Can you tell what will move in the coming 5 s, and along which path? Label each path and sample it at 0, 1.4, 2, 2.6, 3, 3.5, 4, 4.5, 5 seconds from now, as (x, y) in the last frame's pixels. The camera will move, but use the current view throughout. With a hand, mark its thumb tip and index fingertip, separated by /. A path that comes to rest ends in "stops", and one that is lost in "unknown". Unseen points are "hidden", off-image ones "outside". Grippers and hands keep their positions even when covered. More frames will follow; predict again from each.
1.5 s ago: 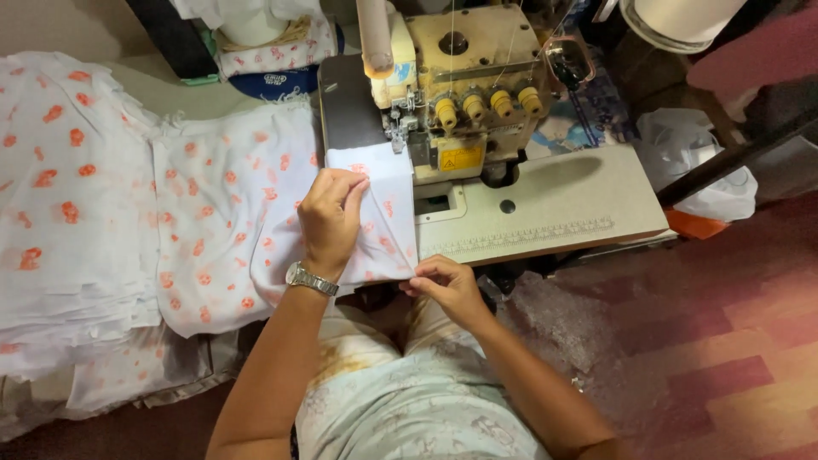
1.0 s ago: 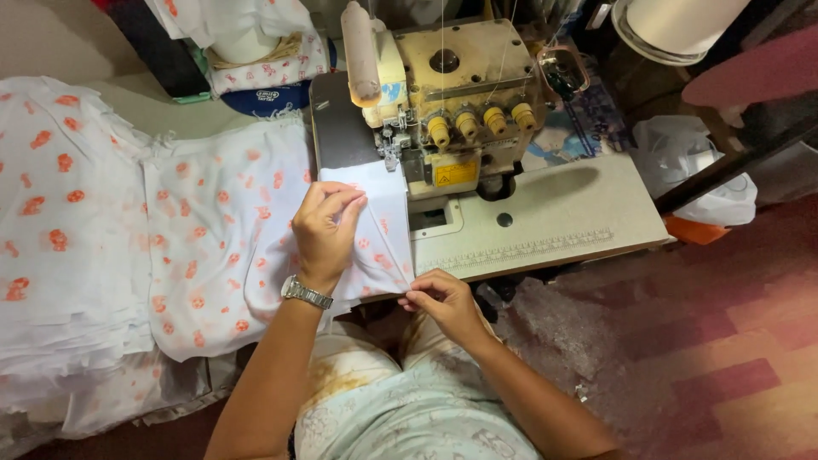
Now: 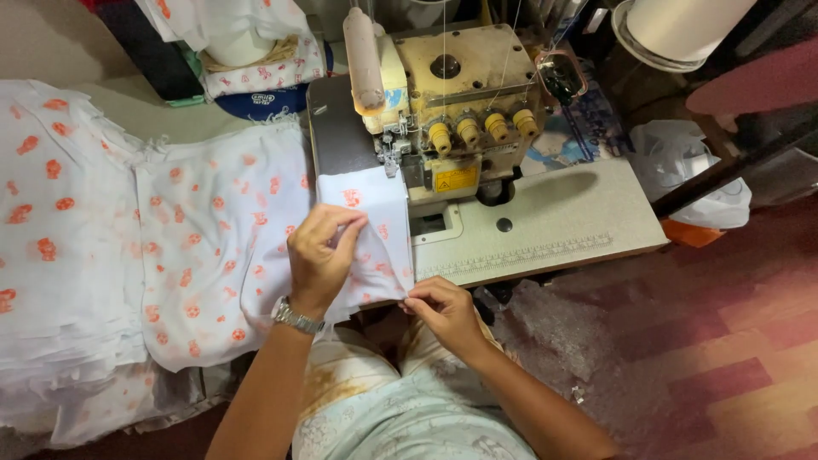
white fabric piece with orange print: (360, 253) (336, 270) (337, 271) (337, 271) (339, 276) (339, 278) (334, 282) (359, 256) (358, 248)
left hand: (369, 221)/(368, 220) (413, 356)/(410, 370) (411, 360)/(411, 371) (418, 369)/(416, 376) (420, 377)/(419, 383) (420, 383)/(417, 389) (371, 400)/(370, 393) (352, 219)/(350, 223) (358, 200)/(356, 201)
right hand: (406, 300)/(406, 297) (394, 221)/(399, 219) (403, 215)/(405, 216) (399, 267)/(406, 265) (408, 295)/(412, 295) (412, 298)/(420, 302) (429, 306)/(403, 301) (405, 307)/(406, 302) (410, 302)/(407, 296)

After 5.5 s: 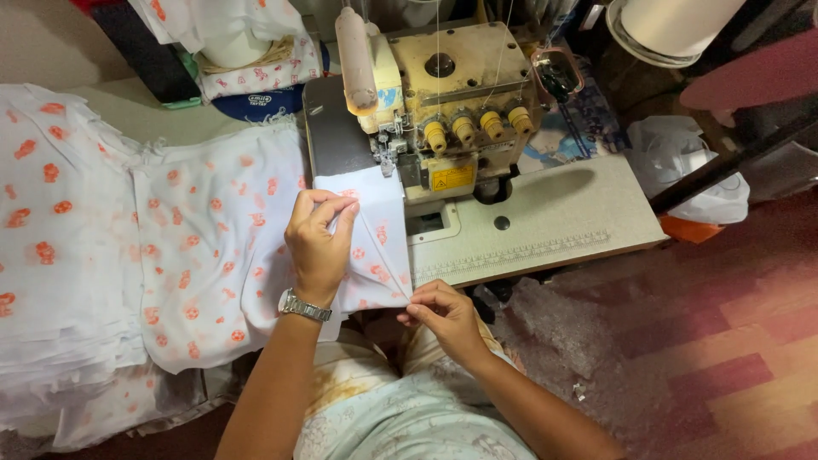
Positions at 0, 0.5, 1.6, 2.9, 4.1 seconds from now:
white fabric piece with orange print: (355, 250) (355, 252) (355, 241) (356, 198) (336, 206)
left hand: (355, 201)/(354, 202) (354, 202)/(352, 202) (352, 186)/(342, 188) (343, 180)/(341, 161) (328, 152)/(317, 136)
right hand: (408, 306)/(406, 300) (408, 312)/(406, 305) (402, 286)/(402, 282) (398, 224)/(400, 218) (400, 205)/(398, 183)

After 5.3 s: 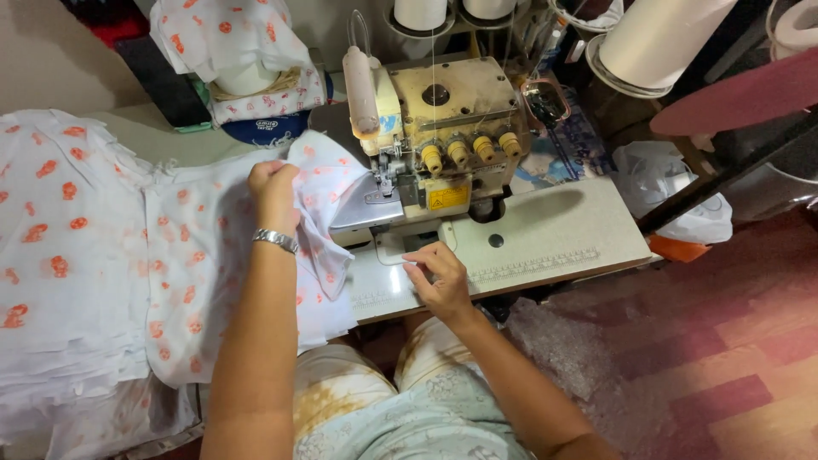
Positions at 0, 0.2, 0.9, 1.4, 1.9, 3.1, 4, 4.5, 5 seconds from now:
white fabric piece with orange print: (320, 230) (311, 243) (374, 266) (366, 267) (343, 299) (338, 276) (340, 287) stops
left hand: (295, 167)/(282, 162) (277, 195)/(257, 181) (360, 280)/(356, 278) (327, 275)/(329, 269) (327, 277)/(349, 253) (336, 221)/(333, 185) (369, 210)/(363, 222) (365, 211)/(360, 225) (372, 218)/(373, 219)
right hand: (407, 264)/(403, 257) (401, 257)/(399, 242) (410, 215)/(407, 210) (417, 219)/(415, 211) (361, 297)/(369, 237) (376, 213)/(386, 203) (384, 218)/(396, 215) stops

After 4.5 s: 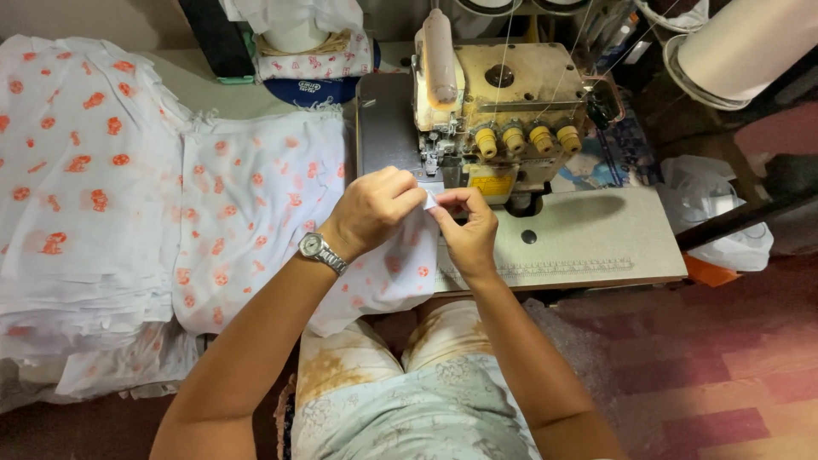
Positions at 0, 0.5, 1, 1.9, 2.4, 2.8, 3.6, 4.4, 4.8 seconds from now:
white fabric piece with orange print: (378, 262) (383, 261) (384, 259) (381, 255) (378, 254) (380, 255) (371, 244) (377, 247) (381, 251)
left hand: (418, 187)/(410, 201) (423, 196)/(425, 197) (421, 198)/(422, 197) (416, 195)/(415, 191) (410, 194)/(406, 192) (433, 189)/(439, 178) (411, 156)/(408, 154) (413, 162)/(411, 162) (420, 168)/(417, 171)
right hand: (431, 206)/(440, 200) (431, 202)/(447, 199) (427, 198)/(437, 194) (428, 194)/(435, 191) (430, 188)/(435, 187) (434, 188)/(446, 189) (410, 233)/(423, 223) (422, 211)/(427, 216) (420, 215)/(431, 213)

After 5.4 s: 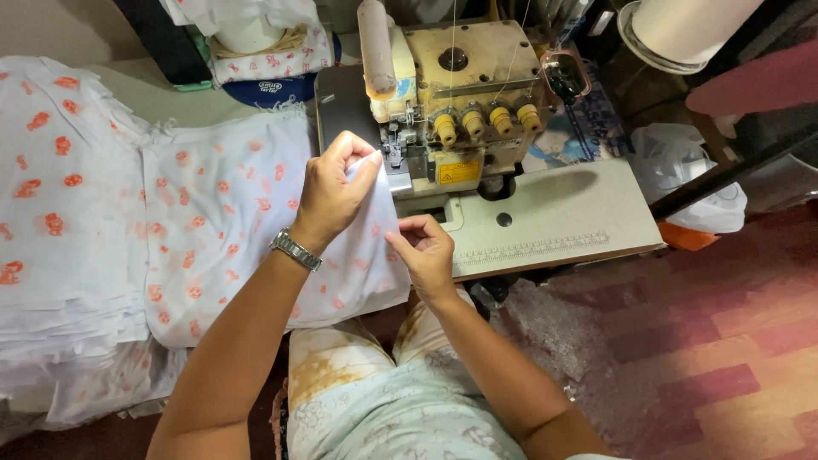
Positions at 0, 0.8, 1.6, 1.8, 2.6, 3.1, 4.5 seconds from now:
white fabric piece with orange print: (348, 250) (351, 247) (354, 247) (348, 245) (341, 244) (343, 252) (326, 261)
left hand: (376, 161)/(373, 163) (378, 153)/(375, 155) (391, 184)/(386, 178) (396, 201)/(394, 180) (399, 200)/(401, 179) (383, 300)/(391, 286) (324, 269)/(330, 266)
right hand: (386, 233)/(398, 226) (399, 246)/(412, 239) (405, 262)/(415, 256) (411, 259)/(421, 254) (405, 262)/(409, 248) (398, 326)/(387, 322) (343, 281)/(351, 260)

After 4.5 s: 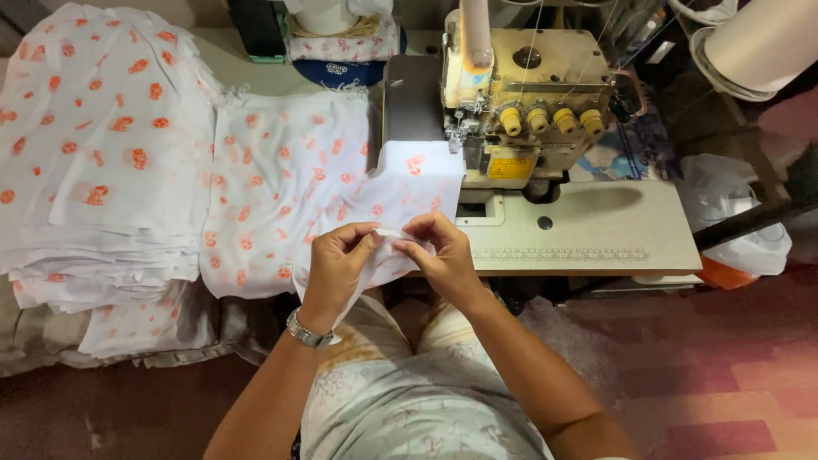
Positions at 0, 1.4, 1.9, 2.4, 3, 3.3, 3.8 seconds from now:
white fabric piece with orange print: (381, 224) (385, 216) (387, 213) (389, 211) (387, 235) (391, 241) (393, 238)
left hand: (380, 230)/(384, 228) (387, 222)/(383, 222) (377, 216)/(381, 218) (389, 220)/(390, 221) (429, 318)/(429, 322) (449, 355)/(446, 355) (447, 344)/(437, 352)
right hand: (392, 246)/(403, 227) (391, 237)/(395, 227) (392, 234)/(399, 227) (394, 230)/(399, 224) (458, 211)/(475, 192) (452, 226)/(467, 212) (453, 218)/(459, 213)

